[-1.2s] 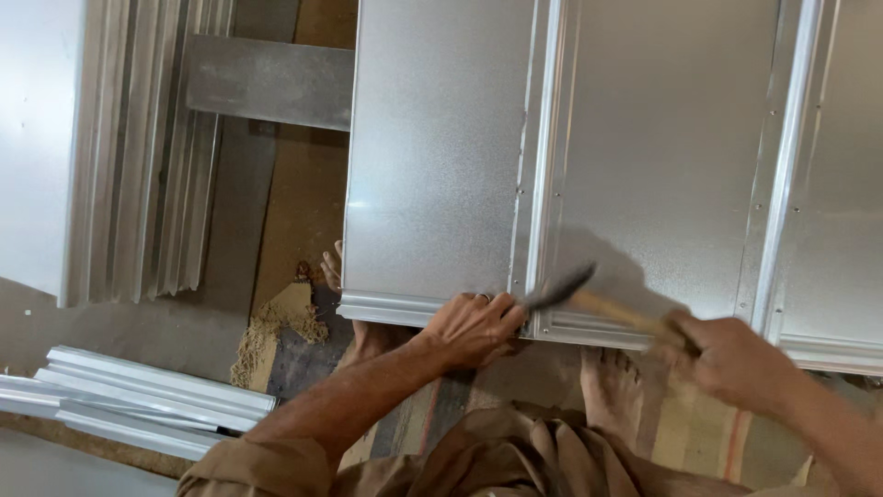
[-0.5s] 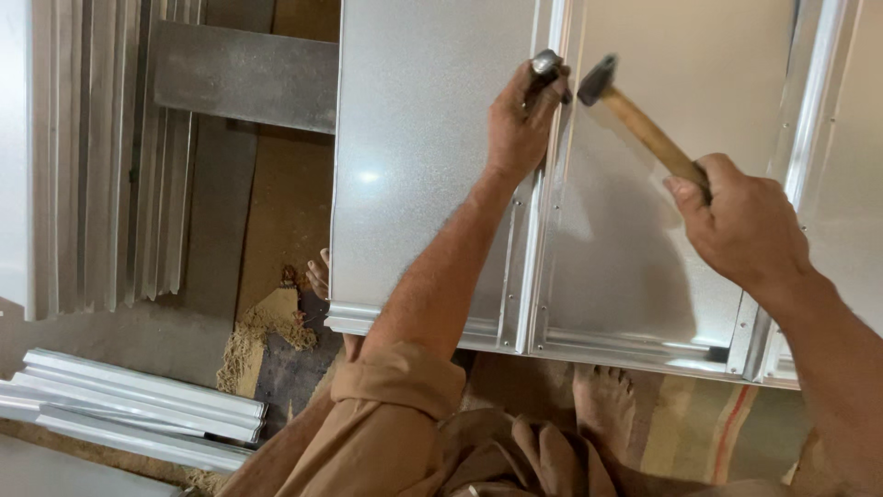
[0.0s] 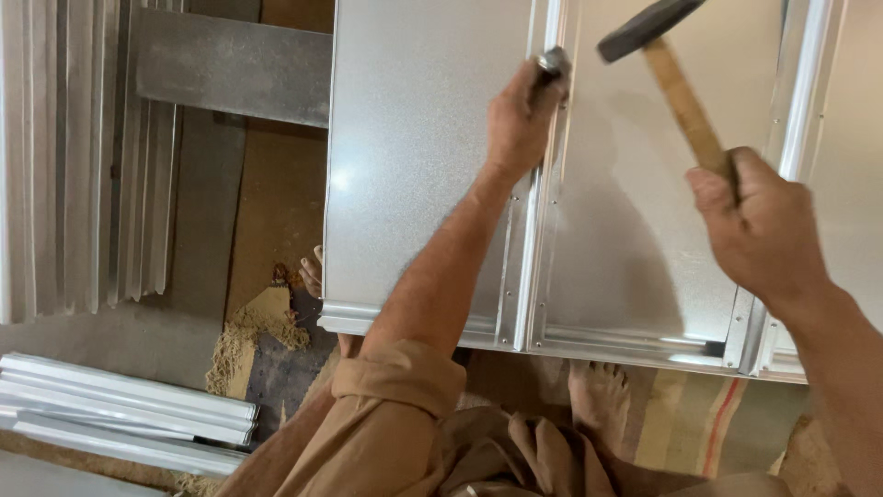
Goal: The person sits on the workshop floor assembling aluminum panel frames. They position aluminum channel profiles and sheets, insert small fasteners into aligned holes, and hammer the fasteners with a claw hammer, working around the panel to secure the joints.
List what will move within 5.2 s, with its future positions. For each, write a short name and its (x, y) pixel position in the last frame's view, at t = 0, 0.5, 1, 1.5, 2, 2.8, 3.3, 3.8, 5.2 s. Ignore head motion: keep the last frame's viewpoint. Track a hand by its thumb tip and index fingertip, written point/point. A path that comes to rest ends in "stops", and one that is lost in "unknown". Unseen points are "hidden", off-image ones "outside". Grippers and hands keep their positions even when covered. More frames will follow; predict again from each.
wooden-handled hammer: (682, 104) (632, 219) (606, 461) (606, 461) (606, 461) (589, 438) (606, 120) hidden (621, 395)
steel punch: (548, 72) (517, 55) (529, 161) (546, 318) (710, 183) (513, 362) (486, 218) (540, 76) (302, 147)
aluminum panel with two ribs: (648, 149) (648, 149) (666, 159) (650, 145) (703, 166) (641, 173) (654, 167) (654, 167) (668, 167)
left hand: (556, 83)/(554, 70) (519, 51)/(523, 47) (494, 327)/(494, 319) (498, 297)/(522, 296) (621, 178)/(653, 161) (503, 341)/(507, 332) (519, 224)/(507, 238) (553, 90)/(549, 73) (325, 139)/(329, 157)
right hand: (708, 185)/(722, 201) (659, 277)/(683, 289) (630, 384)/(633, 403) (664, 291)/(652, 285) (526, 115)/(530, 97) (652, 419)/(650, 401) (633, 165)/(647, 169) (759, 153)/(735, 175) (739, 334)/(713, 342)

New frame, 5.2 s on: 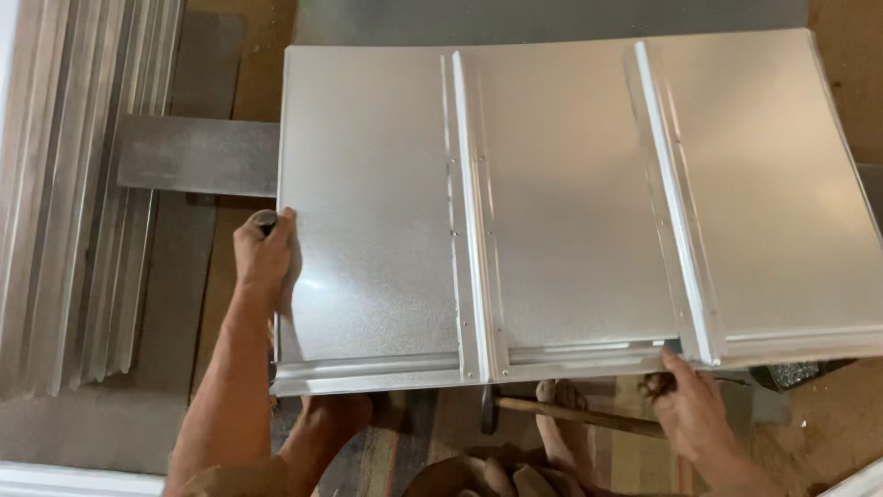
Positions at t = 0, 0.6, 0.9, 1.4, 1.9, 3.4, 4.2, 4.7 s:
steel punch: (265, 222) (627, 418) (481, 385) (302, 132) (360, 129) hidden hidden (579, 220)
aluminum panel with two ribs: (563, 207) (605, 93) (605, 93) (605, 93) (614, 71) (560, 108) (540, 140) (532, 147)
small tray of rivets: (793, 373) (793, 373) (814, 359) (811, 343) stops
left hand: (285, 214)/(289, 228) (651, 429)/(644, 423) (490, 396)/(499, 375) (321, 120)/(306, 129) (382, 86)/(377, 101) (546, 222)/(587, 210) (555, 212)/(615, 196) (591, 235)/(589, 206)
right hand: (669, 347)/(653, 359) (881, 266)/(856, 267) (829, 357)/(826, 347) (770, 353)/(766, 349) (738, 367)/(740, 372) (636, 335)/(630, 338) (625, 223)/(626, 222) (545, 425)/(550, 417)

